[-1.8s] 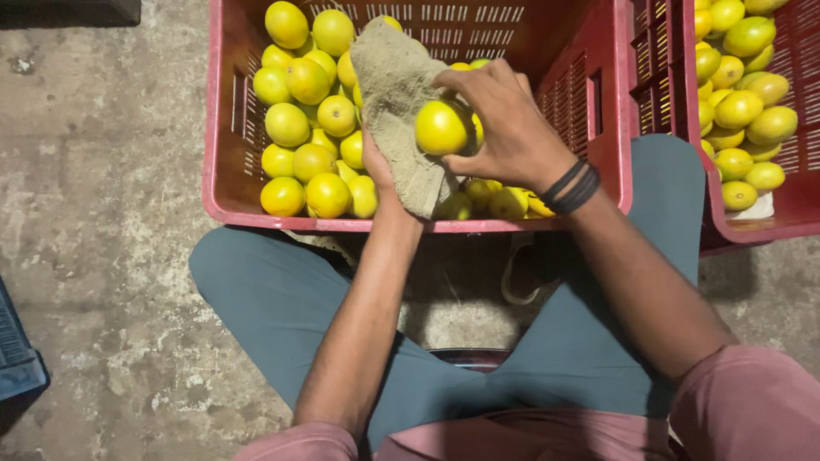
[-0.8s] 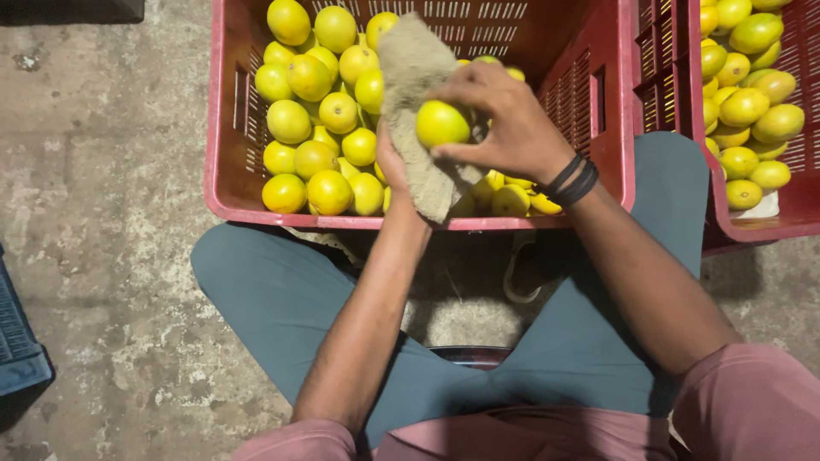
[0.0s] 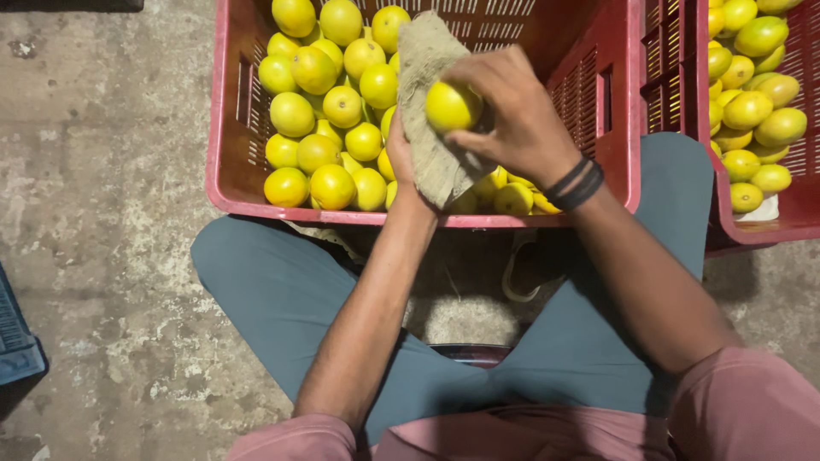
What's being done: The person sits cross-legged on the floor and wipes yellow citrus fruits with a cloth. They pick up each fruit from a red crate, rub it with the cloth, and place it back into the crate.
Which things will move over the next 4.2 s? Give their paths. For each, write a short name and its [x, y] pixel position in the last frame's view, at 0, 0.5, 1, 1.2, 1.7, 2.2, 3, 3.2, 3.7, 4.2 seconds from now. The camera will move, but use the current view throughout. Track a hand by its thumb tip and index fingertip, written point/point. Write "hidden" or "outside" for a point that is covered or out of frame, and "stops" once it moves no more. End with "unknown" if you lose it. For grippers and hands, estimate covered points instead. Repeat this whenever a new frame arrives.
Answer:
beige wiping cloth: [433, 109] [437, 104] [457, 113] [434, 102] [387, 101] [412, 104] [425, 117] [427, 109] [441, 126] [445, 126]
large yellow-green citrus fruit: [452, 106] [463, 124] [541, 31] [598, 49] [733, 91] stops
yellow citrus fruit: hidden hidden hidden hidden hidden hidden [435, 125] [437, 131] [462, 130] [446, 113]
left hand: [403, 104]/[440, 81] [406, 103]/[451, 82] [419, 101]/[458, 81] [386, 90]/[426, 64] [323, 99]/[372, 62] [350, 97]/[397, 65] [393, 118]/[430, 90] [401, 113]/[437, 91] [404, 115]/[444, 88] [401, 110]/[446, 86]
right hand: [453, 138]/[452, 76] [467, 158]/[459, 94] [532, 60]/outside outside [537, 63]/[546, 48] [478, 153]/[455, 123] [450, 152]/[438, 103] [448, 157]/[443, 107] [455, 125]/[461, 98] [469, 90]/[474, 82]

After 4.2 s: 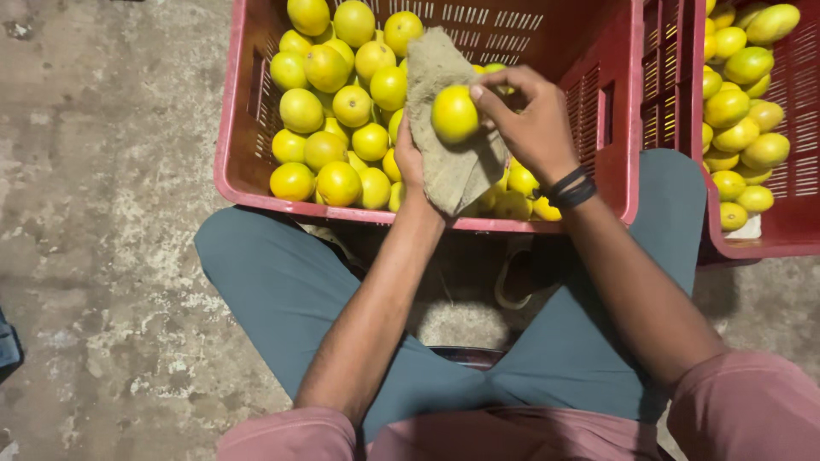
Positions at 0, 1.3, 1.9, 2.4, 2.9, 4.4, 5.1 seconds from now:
beige wiping cloth: [451, 128] [455, 116] [444, 110] [434, 129] [444, 113] [446, 111] [449, 133]
yellow citrus fruit: [455, 114] [466, 147] [462, 148] [455, 111] [457, 120] [456, 139] [459, 127]
left hand: [408, 109]/[454, 88] [423, 111]/[465, 94] [406, 110]/[446, 89] [409, 111]/[446, 82] [406, 107]/[442, 82] [407, 111]/[465, 101] [419, 112]/[459, 91]
right hand: [479, 92]/[484, 85] [471, 130]/[467, 124] [467, 165]/[466, 128] [459, 150]/[470, 84] [470, 121]/[477, 82] [474, 151]/[464, 128] [472, 151]/[463, 95]

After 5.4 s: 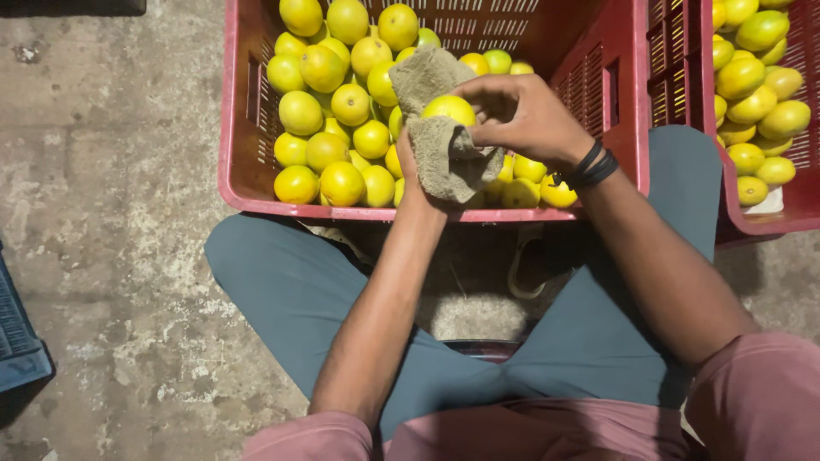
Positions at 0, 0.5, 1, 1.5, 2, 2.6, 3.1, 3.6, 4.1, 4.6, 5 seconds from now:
beige wiping cloth: [443, 131] [452, 106] [440, 101] [442, 79] [391, 76] [429, 91] [433, 92] [442, 105] [440, 108] [441, 71] [432, 94]
yellow citrus fruit: [448, 114] [532, 37] [501, 97] hidden hidden hidden [453, 112] [481, 78] [480, 91] [449, 131] [457, 107]
left hand: [419, 115]/[463, 98] [416, 109]/[441, 87] [396, 107]/[423, 79] [396, 118]/[427, 92] [351, 90]/[376, 52] [380, 87]/[415, 59] [388, 94]/[424, 67] [401, 92]/[431, 69] [397, 100]/[429, 76] [402, 96]/[434, 79] [400, 95]/[434, 71]
right hand: [470, 136]/[453, 99] [548, 63]/[549, 9] [538, 79]/[538, 55] [402, 158]/[398, 142] [503, 136]/[500, 111] [483, 123]/[485, 88] [457, 139]/[442, 82] [479, 103]/[484, 51] [478, 90]/[483, 60] [457, 153]/[440, 98] [460, 140]/[456, 80]

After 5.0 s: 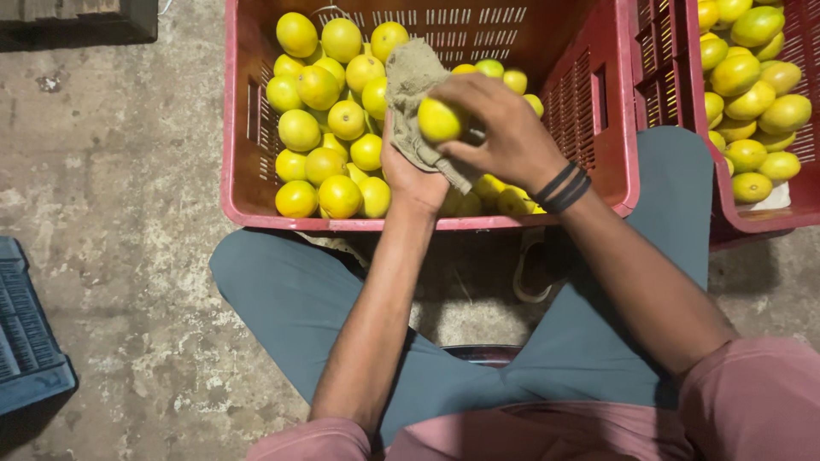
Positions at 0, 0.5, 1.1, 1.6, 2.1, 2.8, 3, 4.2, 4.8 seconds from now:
beige wiping cloth: [420, 105] [450, 114] [440, 110] [435, 113] [435, 121] [431, 104] [436, 116] [419, 96] [430, 117]
small yellow-green citrus fruit: hidden hidden hidden hidden [503, 109] [442, 158] [447, 129] [435, 145] [455, 127]
left hand: [390, 107]/[421, 83] [400, 105]/[430, 80] [388, 111]/[418, 81] [384, 115]/[416, 85] [385, 119]/[412, 87] [392, 112]/[422, 89] [398, 113]/[427, 88] [382, 115]/[412, 85] [392, 125]/[418, 94]
right hand: [446, 149]/[438, 92] outside [495, 124]/[495, 78] [496, 192]/[512, 172] [495, 135]/[511, 89] [454, 178]/[445, 137] [460, 125]/[465, 103] [429, 164]/[430, 124] [455, 148]/[454, 104]

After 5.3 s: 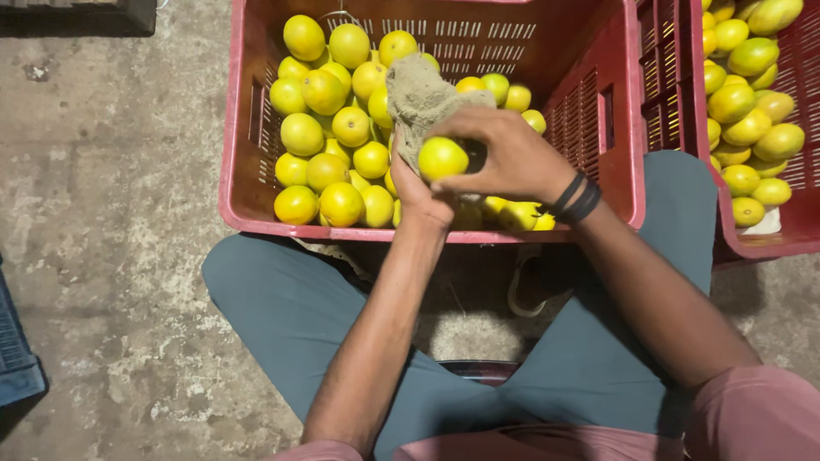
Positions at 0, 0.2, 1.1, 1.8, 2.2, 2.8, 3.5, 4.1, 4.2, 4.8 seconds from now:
beige wiping cloth: [425, 102] [425, 116] [436, 138] [426, 130] [424, 127] [423, 131] [419, 124] [417, 129] [416, 129] [433, 114]
small yellow-green citrus fruit: [442, 160] [444, 148] [471, 131] [461, 130] [441, 144] [448, 133] [441, 134] [448, 125] [443, 126] [460, 166]
right hand: [439, 188]/[432, 138] [447, 157]/[446, 120] [467, 145]/[468, 103] [453, 153]/[455, 104] [449, 147]/[447, 111] [456, 125]/[458, 97] [452, 158]/[450, 108] [444, 151]/[458, 103] [444, 155]/[449, 98] [450, 186]/[459, 146]

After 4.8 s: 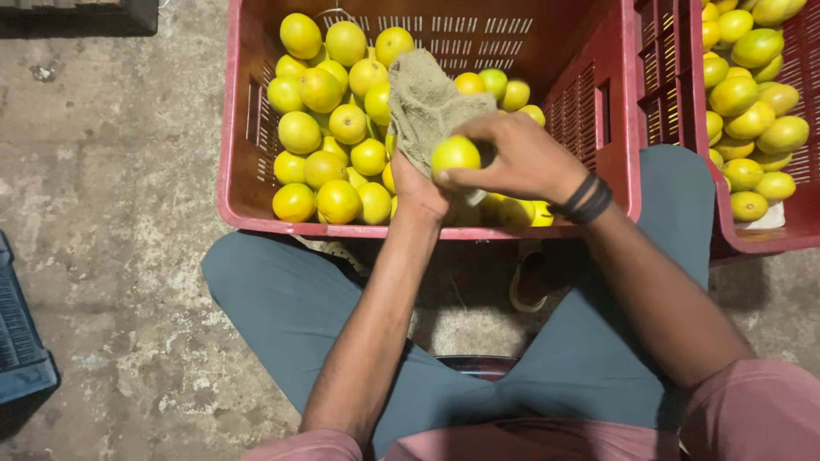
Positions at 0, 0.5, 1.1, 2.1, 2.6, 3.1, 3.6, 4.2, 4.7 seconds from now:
beige wiping cloth: [429, 109] [406, 114] [385, 106] [441, 118] [435, 117] [432, 115] [426, 116] [427, 119] [437, 131]
small yellow-green citrus fruit: [455, 160] [810, 9] hidden hidden hidden hidden hidden hidden hidden
orange-yellow citrus fruit: [469, 86] [469, 86] [471, 86] [492, 132] [477, 138] [473, 134] [469, 137] [469, 136] [478, 125]
left hand: [403, 122]/[432, 98] [365, 116]/[391, 84] [342, 109]/[370, 74] [407, 116]/[436, 90] [405, 120]/[434, 95] [404, 120]/[431, 95] [402, 119]/[428, 95] [410, 125]/[436, 102] [410, 124]/[437, 100]
right hand: [445, 180]/[454, 140] outside/[807, 7] [466, 99]/[460, 61] [470, 165]/[470, 107] [458, 166]/[460, 115] [458, 167]/[458, 110] [455, 166]/[448, 111] [453, 161]/[451, 111] [462, 151]/[458, 103]

